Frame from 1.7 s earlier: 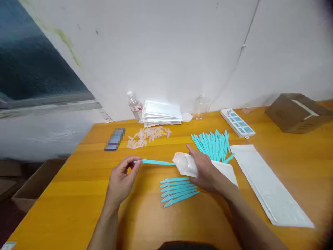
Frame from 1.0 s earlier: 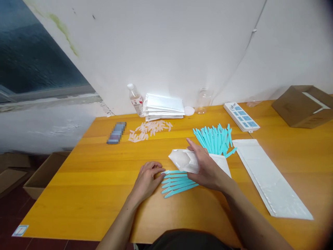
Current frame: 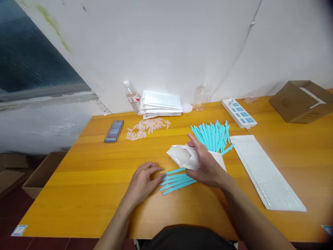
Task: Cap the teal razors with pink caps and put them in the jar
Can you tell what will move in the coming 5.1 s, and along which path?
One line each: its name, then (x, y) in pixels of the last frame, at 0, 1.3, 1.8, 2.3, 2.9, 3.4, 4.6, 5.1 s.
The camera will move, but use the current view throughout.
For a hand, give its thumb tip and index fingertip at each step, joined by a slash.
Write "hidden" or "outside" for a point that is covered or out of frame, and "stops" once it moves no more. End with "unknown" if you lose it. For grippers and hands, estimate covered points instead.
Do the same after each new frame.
teal razor: (174, 172) (165, 159) hidden hidden hidden hidden hidden hidden
teal razor: (175, 176) (175, 176) (174, 174) (163, 156) hidden hidden hidden hidden
teal razor: (176, 180) (176, 180) (176, 180) (176, 180) (173, 180) (149, 161) hidden hidden
teal razor: (177, 183) (177, 183) (177, 183) (177, 183) (177, 183) (177, 183) (178, 163) hidden
teal razor: (179, 187) (179, 187) (179, 187) (179, 187) (179, 187) (179, 187) (179, 187) (170, 188)
left hand: (162, 173)/(163, 170) (154, 160)/(156, 157) (164, 177)/(165, 178) (141, 157)/(143, 154) (164, 185)/(166, 185) (128, 166)/(130, 165) (166, 168)/(172, 155) (157, 191)/(159, 193)
right hand: (190, 167)/(188, 135) (189, 169)/(184, 137) (190, 170)/(187, 137) (190, 169)/(185, 137) (191, 169)/(187, 137) (191, 169)/(185, 137) (188, 173)/(182, 139) (189, 171)/(185, 138)

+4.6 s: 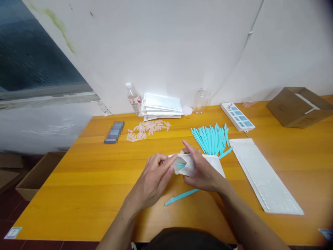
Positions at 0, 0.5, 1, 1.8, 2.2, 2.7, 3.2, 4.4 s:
white padded envelope: (198, 166) (196, 165) (184, 164) (164, 133) (165, 101) (163, 99) stops
teal razor: (182, 197) (170, 190) (182, 166) hidden hidden hidden hidden hidden
teal razor: (225, 153) (225, 153) (225, 153) (225, 153) (225, 153) (225, 153) (225, 153) (181, 159)
left hand: (167, 169)/(173, 157) (157, 194)/(159, 196) (170, 169)/(170, 144) (146, 120)/(149, 114) (161, 101)/(160, 96) (155, 94)/(155, 89) (166, 181)/(170, 177) (162, 169)/(164, 167)
right hand: (188, 175)/(183, 142) (190, 173)/(186, 140) (183, 177)/(183, 137) (177, 150)/(176, 129) (174, 108)/(171, 99) (175, 111)/(173, 99) (202, 160)/(205, 165) (186, 161)/(187, 169)

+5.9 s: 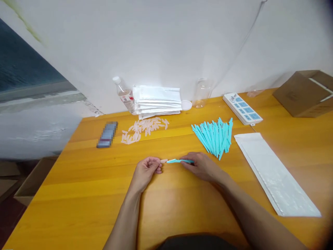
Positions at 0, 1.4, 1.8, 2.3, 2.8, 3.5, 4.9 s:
teal razor: (181, 161) (176, 169) stops
teal razor: hidden hidden (225, 149) (178, 147) (175, 152) (173, 154) (176, 166)
translucent pink cap: (163, 161) (162, 170) stops
translucent pink cap: hidden hidden (157, 143) (153, 146) (161, 152) (164, 153) (164, 167)
left hand: (161, 161)/(160, 162) (165, 130)/(164, 131) (159, 148)/(160, 146) (151, 149)/(152, 144) (159, 154)/(160, 151) (160, 155)/(161, 152) (148, 140)/(149, 140)
right hand: (183, 161)/(179, 163) (220, 143)/(225, 144) (223, 146)/(226, 150) (181, 148)/(181, 153) (178, 153)/(177, 158) (178, 155)/(176, 159) (208, 137)/(207, 138)

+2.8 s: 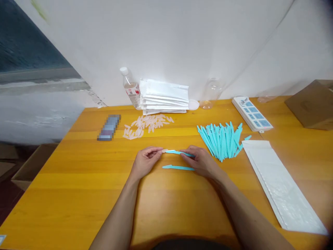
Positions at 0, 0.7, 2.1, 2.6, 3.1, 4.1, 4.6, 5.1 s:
teal razor: (180, 153) (177, 154) (179, 168) stops
teal razor: hidden hidden hidden (188, 146) (179, 151) (177, 153) (179, 155) (177, 160)
translucent pink cap: (164, 151) (167, 153) (166, 167) stops
translucent pink cap: hidden hidden hidden (152, 130) (162, 146) (166, 152) (162, 152) (169, 159)
left hand: (163, 153)/(163, 150) (164, 154)/(164, 151) (152, 137)/(153, 137) (156, 132)/(156, 130) (160, 145)/(161, 145) (164, 150)/(163, 154) (162, 151)/(161, 154) (168, 158)/(169, 162)
right hand: (182, 154)/(181, 159) (182, 156)/(180, 159) (215, 140)/(213, 141) (188, 149)/(186, 151) (180, 152)/(177, 153) (182, 154)/(179, 158) (181, 155)/(179, 159) (178, 160)/(177, 162)

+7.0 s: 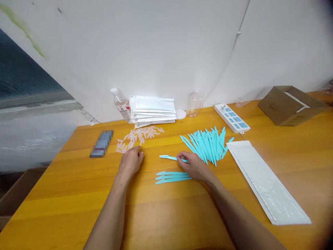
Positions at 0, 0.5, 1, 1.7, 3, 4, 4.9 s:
teal razor: (174, 158) (173, 159) (171, 160) (173, 177) stops
teal razor: hidden hidden hidden hidden (173, 158) (176, 156) (171, 167)
translucent pink cap: hidden hidden (156, 159) (161, 177) (160, 181) stops
translucent pink cap: hidden hidden hidden hidden hidden (151, 157) (161, 168)
left hand: (141, 153)/(142, 151) (149, 157)/(149, 160) (157, 158)/(155, 159) (163, 174)/(164, 175) (128, 154)/(128, 154) (149, 155)/(148, 153) (161, 167)/(163, 169)
right hand: (179, 159)/(178, 162) (178, 159)/(177, 163) (177, 160)/(176, 163) (178, 163)/(177, 165) (177, 159)/(175, 160) (178, 156)/(174, 155) (176, 166)/(171, 167)

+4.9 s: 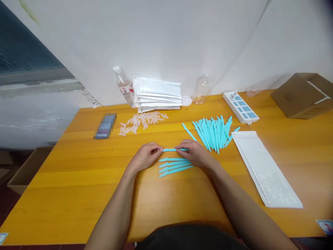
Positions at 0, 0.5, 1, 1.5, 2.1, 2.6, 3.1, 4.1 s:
teal razor: (176, 150) (175, 159) stops
teal razor: (189, 132) (189, 134) (187, 135) (183, 139) (178, 142) (175, 148) (171, 157) (178, 157)
translucent pink cap: (165, 150) (163, 159) stops
translucent pink cap: hidden hidden hidden hidden (158, 139) (168, 148) (161, 156) hidden
left hand: (164, 151)/(165, 153) (168, 170)/(172, 151) (164, 157)/(167, 148) (136, 129)/(135, 129) (157, 141)/(158, 138) (166, 151)/(167, 149) (163, 162)/(166, 153) (178, 165)/(185, 155)
right hand: (178, 150)/(174, 151) (189, 138)/(189, 136) (191, 139)/(191, 140) (188, 143)/(187, 143) (180, 142)/(182, 144) (177, 149)/(174, 150) (177, 162)/(174, 155) (200, 136)/(201, 135)

